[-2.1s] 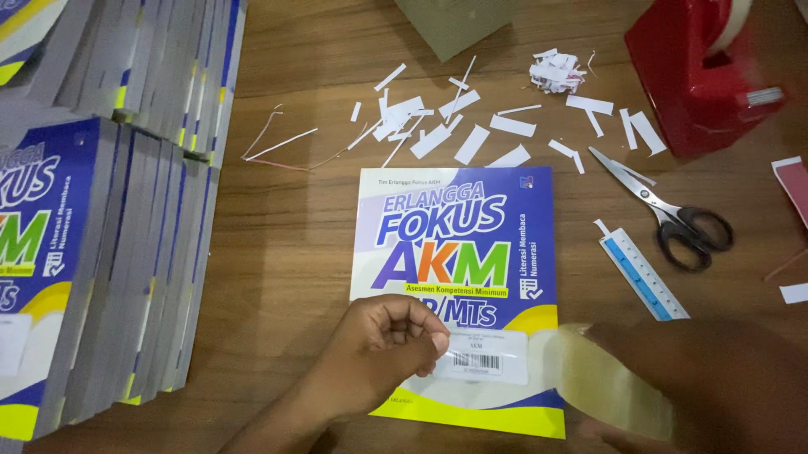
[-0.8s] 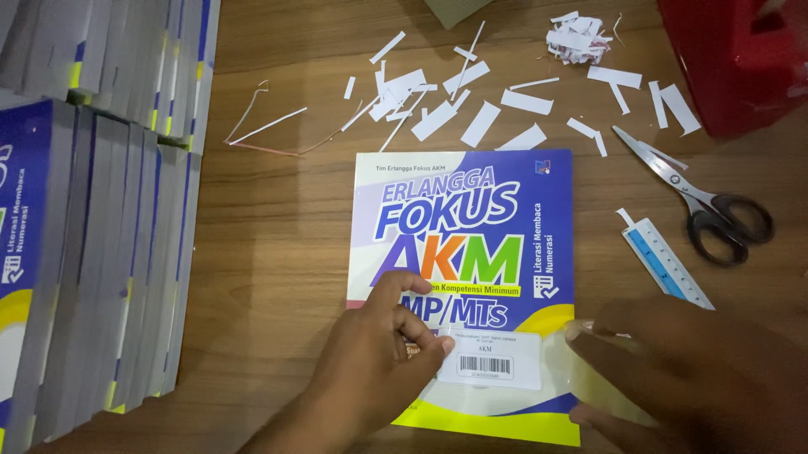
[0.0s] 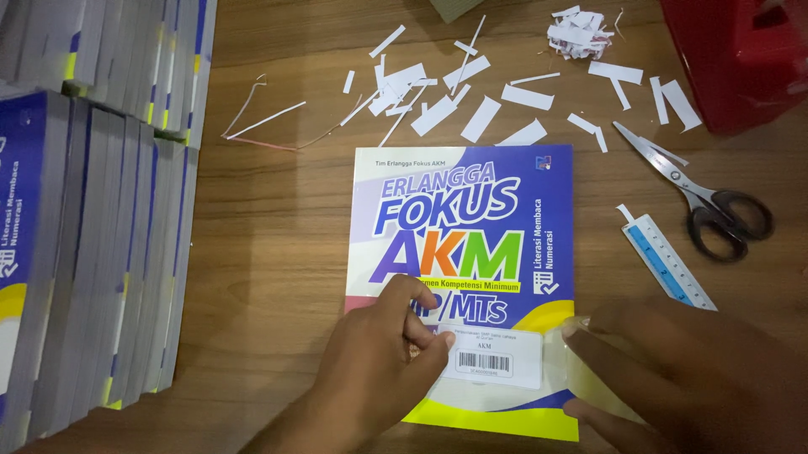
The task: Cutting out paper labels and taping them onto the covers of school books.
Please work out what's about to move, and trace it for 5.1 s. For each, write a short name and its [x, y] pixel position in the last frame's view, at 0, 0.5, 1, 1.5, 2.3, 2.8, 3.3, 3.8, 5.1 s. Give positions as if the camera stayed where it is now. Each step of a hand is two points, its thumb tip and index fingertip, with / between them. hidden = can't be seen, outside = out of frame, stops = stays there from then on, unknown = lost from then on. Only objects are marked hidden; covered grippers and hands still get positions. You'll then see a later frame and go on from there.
roll of wide clear tape: [616, 373] [617, 376] [614, 371] [622, 373] [623, 366] [682, 391] [682, 391] [682, 391] [651, 339]
black-handled scissors: [693, 193] [693, 193] [693, 193] [693, 193] [693, 193] [693, 193] [710, 218] outside [561, 412]
left hand: [444, 346]/[429, 311] [439, 357]/[446, 339] [535, 436]/[477, 334] outside/[483, 326] outside/[515, 323] outside/[538, 327] outside/[583, 379] [581, 340]/[604, 289] [601, 328]/[582, 309]
right hand: [585, 423]/[571, 343] [584, 420]/[575, 348] [576, 404]/[571, 337] [575, 411]/[563, 328] [580, 412]/[576, 289] outside/[599, 286] [729, 263]/[748, 260] outside [553, 446]/outside

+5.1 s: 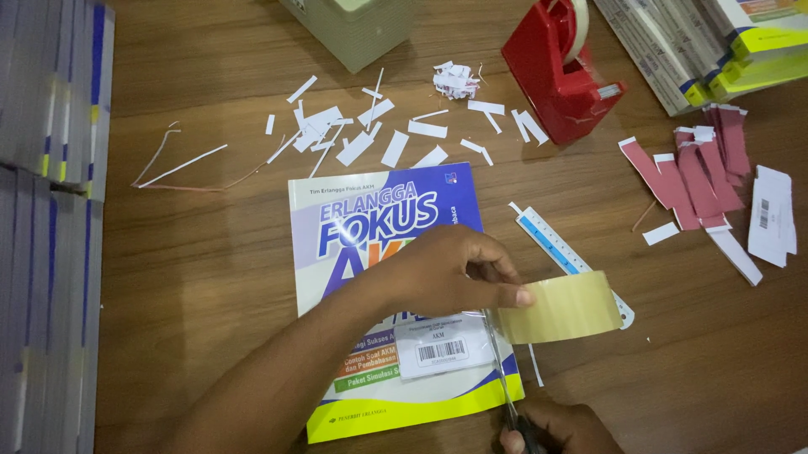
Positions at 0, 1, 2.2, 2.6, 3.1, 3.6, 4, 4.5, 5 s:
roll of wide clear tape: [559, 308] [551, 251] [326, 285] [326, 285] [326, 285] [316, 285] [329, 257] [460, 351] [472, 367]
black-handled scissors: [508, 397] [532, 384] [584, 242] stops
left hand: [523, 307]/[506, 297] [511, 263]/[517, 258] [451, 440]/[430, 354] [455, 441]/[427, 341] [440, 425]/[425, 348] outside/[356, 434] outside/[349, 390] [379, 437]/[376, 339] outside/[488, 442]
right hand: [507, 430]/[503, 443] [552, 419]/[518, 409] outside/[431, 328] [427, 436]/[471, 316] [446, 414]/[470, 317] [425, 333]/[384, 300] [384, 324]/[346, 274] [486, 446]/[454, 387] outside/[477, 417]

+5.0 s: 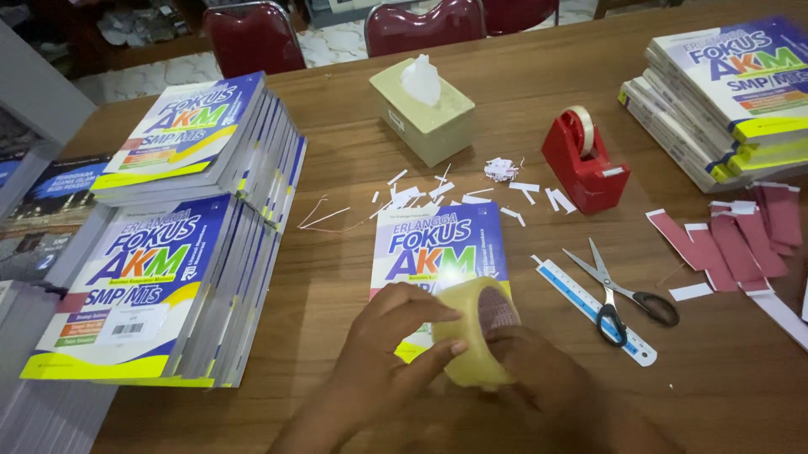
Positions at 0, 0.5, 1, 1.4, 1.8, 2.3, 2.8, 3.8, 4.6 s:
roll of wide clear tape: [477, 332] [456, 370] [487, 384] [501, 388] [512, 437] [517, 451] [525, 445] [544, 314] [530, 301]
left hand: [457, 350]/[454, 321] [415, 348]/[418, 350] [417, 362]/[417, 357] [424, 395]/[420, 387] [413, 429]/[413, 422] [412, 409]/[413, 410] [413, 422]/[414, 414] [424, 305]/[419, 290] [426, 315]/[419, 305]
right hand: [486, 392]/[476, 363] [445, 445]/[461, 377] [465, 423]/[489, 374] [484, 419]/[500, 359] outside/[509, 410] outside/[502, 413] outside/[522, 424] [563, 350]/[541, 294] [532, 341]/[520, 301]

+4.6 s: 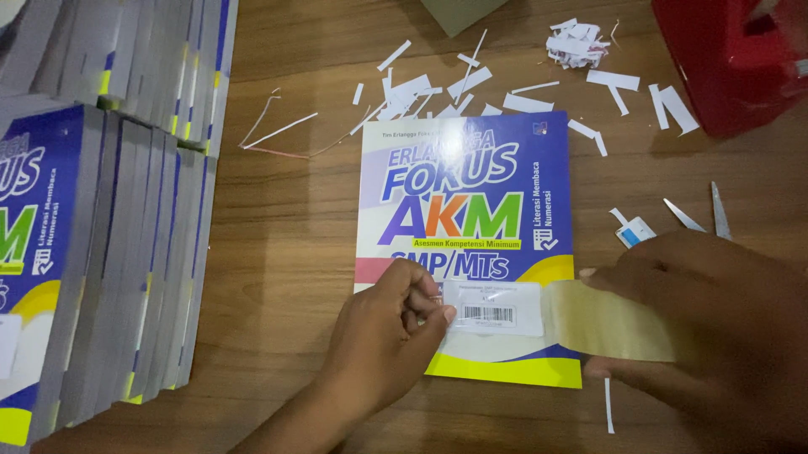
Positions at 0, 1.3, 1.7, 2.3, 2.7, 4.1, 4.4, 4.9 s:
roll of wide clear tape: [616, 322] [610, 325] [609, 326] [616, 323] [615, 320] [640, 312] [677, 334] [694, 351]
black-handled scissors: [722, 247] [722, 247] [722, 247] [722, 247] [722, 247] [722, 247] [722, 247] [712, 264]
left hand: [442, 317]/[432, 301] [450, 314]/[435, 290] [449, 325]/[454, 296] [537, 395]/[488, 284] [542, 414]/[489, 285] outside/[545, 297] outside/[566, 306] [522, 322]/[609, 312]
right hand: [606, 379]/[594, 310] [595, 378]/[582, 291] [586, 376]/[580, 292] [600, 366]/[593, 287] [605, 379]/[590, 265] [611, 354]/[623, 259] [670, 379]/[688, 253] [719, 364]/[736, 325]

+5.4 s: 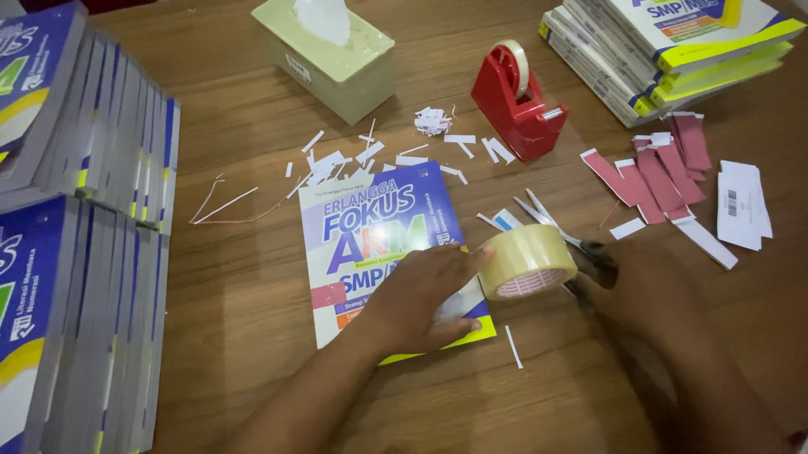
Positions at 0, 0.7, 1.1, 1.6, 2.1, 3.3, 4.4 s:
roll of wide clear tape: [525, 261] [519, 253] [515, 250] [511, 248] [512, 249] [524, 264] [542, 269]
black-handled scissors: [564, 240] [541, 404] [503, 370] [483, 339] [484, 340] [611, 338] [558, 217]
left hand: [473, 327]/[488, 251] [458, 322]/[483, 245] [454, 326]/[480, 242] [449, 322]/[477, 241] [448, 322]/[478, 243] [458, 331]/[469, 233] [443, 374]/[460, 327]
right hand: [576, 280]/[604, 276] [553, 446]/[542, 437] [504, 403]/[505, 418] [487, 372]/[487, 398] [484, 371]/[490, 392] [576, 376]/[578, 347] [534, 246]/[552, 230]

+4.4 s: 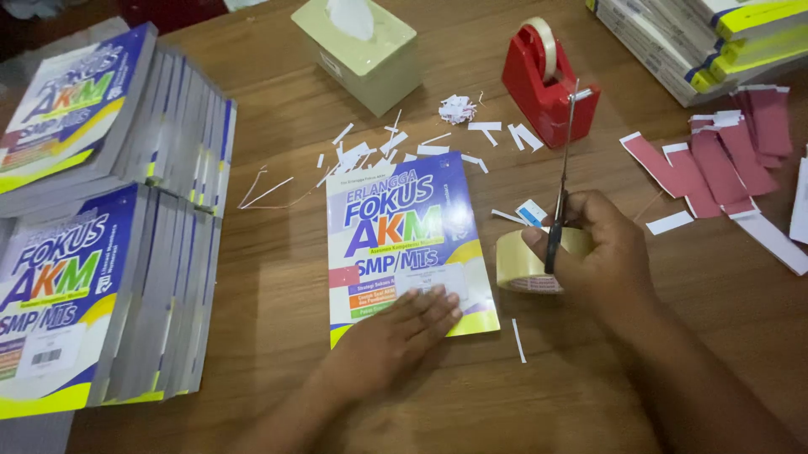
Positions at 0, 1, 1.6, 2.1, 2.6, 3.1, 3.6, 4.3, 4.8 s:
Fokus AKM school book: [407, 246] [407, 246] [407, 246] [409, 243] [406, 244] [405, 247] [401, 242] [395, 242] [362, 252]
roll of wide clear tape: [540, 261] [546, 261] [601, 193] [586, 214] stops
black-handled scissors: [559, 208] [559, 194] [574, 205] [519, 208] [486, 216] [478, 224] stops
white barcode label: [429, 286] [429, 286] [429, 286] [431, 283] [423, 287] [418, 289] [417, 293] [415, 297] [397, 336]
left hand: [437, 356]/[455, 313] [476, 342]/[476, 276] [433, 322]/[425, 305] [427, 312]/[399, 259] [412, 308]/[396, 264] [363, 285]/[364, 261] [358, 277]/[343, 245] [328, 288]/[302, 250] [270, 354]/[228, 296]
right hand: [532, 237]/[555, 222] [535, 241]/[556, 217] [566, 220]/[606, 180] [512, 267]/[540, 232] [487, 273]/[523, 237] [442, 342]/[449, 309] [393, 359]/[385, 274] [423, 314]/[447, 238] [420, 304]/[429, 274]

